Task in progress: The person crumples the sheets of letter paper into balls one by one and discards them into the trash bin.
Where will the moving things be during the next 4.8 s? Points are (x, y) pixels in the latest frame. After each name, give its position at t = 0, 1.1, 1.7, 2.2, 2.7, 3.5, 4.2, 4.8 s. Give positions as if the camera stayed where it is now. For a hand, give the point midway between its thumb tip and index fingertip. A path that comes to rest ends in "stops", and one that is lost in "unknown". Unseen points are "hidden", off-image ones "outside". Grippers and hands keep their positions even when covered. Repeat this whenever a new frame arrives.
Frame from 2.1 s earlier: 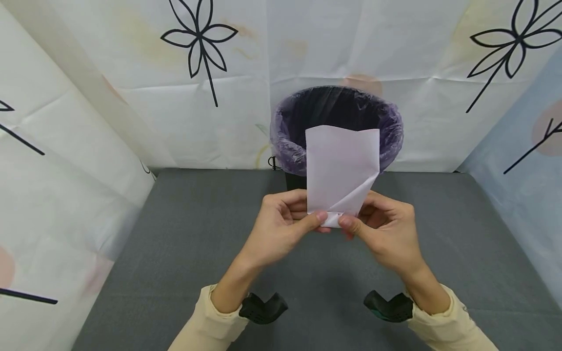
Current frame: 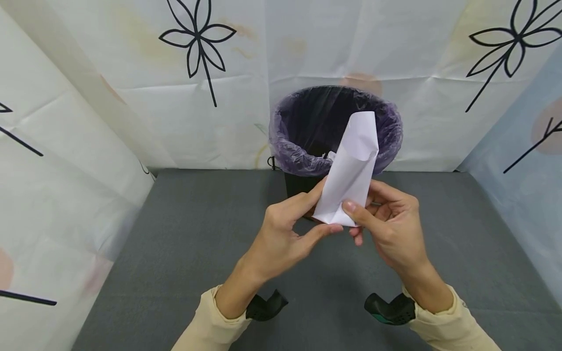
white letter paper: (350, 173) (338, 172) (345, 179) (347, 183) (345, 185) (342, 192) (336, 191) (333, 193)
left hand: (335, 206) (331, 208) (333, 213) (335, 221) (332, 212) (334, 221) (329, 214) (327, 211)
right hand: (347, 195) (336, 209) (336, 209) (342, 208) (346, 210) (344, 224) (334, 217) (331, 216)

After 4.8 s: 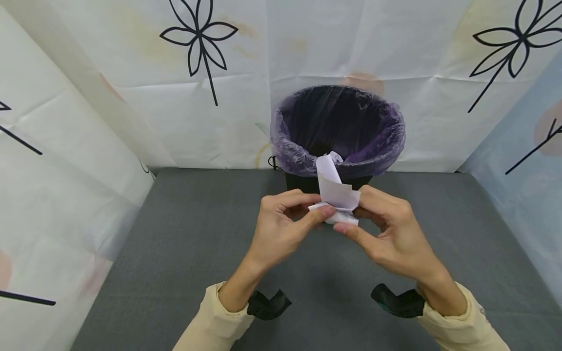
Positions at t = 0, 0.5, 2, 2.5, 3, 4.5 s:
white letter paper: (335, 193) (335, 197) (332, 200) (331, 199) (330, 201) (330, 207)

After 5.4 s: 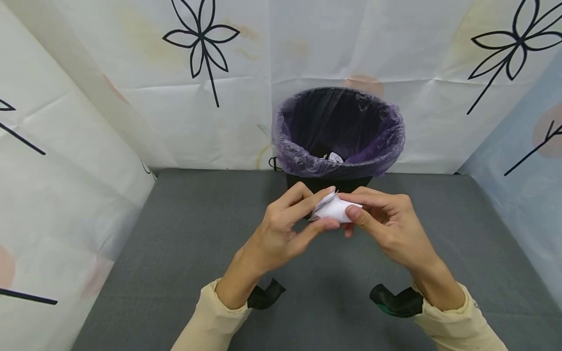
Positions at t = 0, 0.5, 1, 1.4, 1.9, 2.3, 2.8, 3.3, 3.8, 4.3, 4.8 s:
right hand: (340, 206) (341, 203) (340, 206) (339, 209) (340, 207) (339, 207) (341, 203) (340, 205) (332, 210) (326, 212) (325, 216)

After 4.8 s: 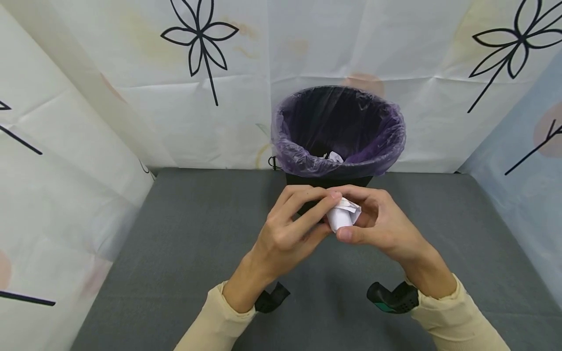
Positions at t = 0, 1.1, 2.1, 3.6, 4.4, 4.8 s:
white letter paper: (343, 214) (333, 200) (332, 204) (335, 209) (333, 208) (333, 203)
left hand: (338, 211) (330, 207) (334, 205) (330, 214) (329, 204) (328, 202)
right hand: (326, 216) (337, 196) (340, 196) (340, 216) (334, 214) (340, 207)

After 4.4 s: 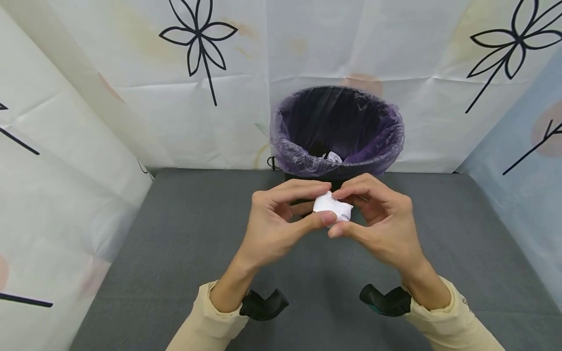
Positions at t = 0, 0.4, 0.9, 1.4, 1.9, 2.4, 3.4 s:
white letter paper: (332, 208) (332, 203) (327, 196) (326, 197) (328, 200) (324, 200) (340, 93)
left hand: (328, 204) (327, 202) (327, 193) (324, 192) (324, 194) (320, 194) (334, 97)
right hand: (333, 214) (339, 206) (336, 204) (336, 205) (336, 203) (334, 204) (348, 103)

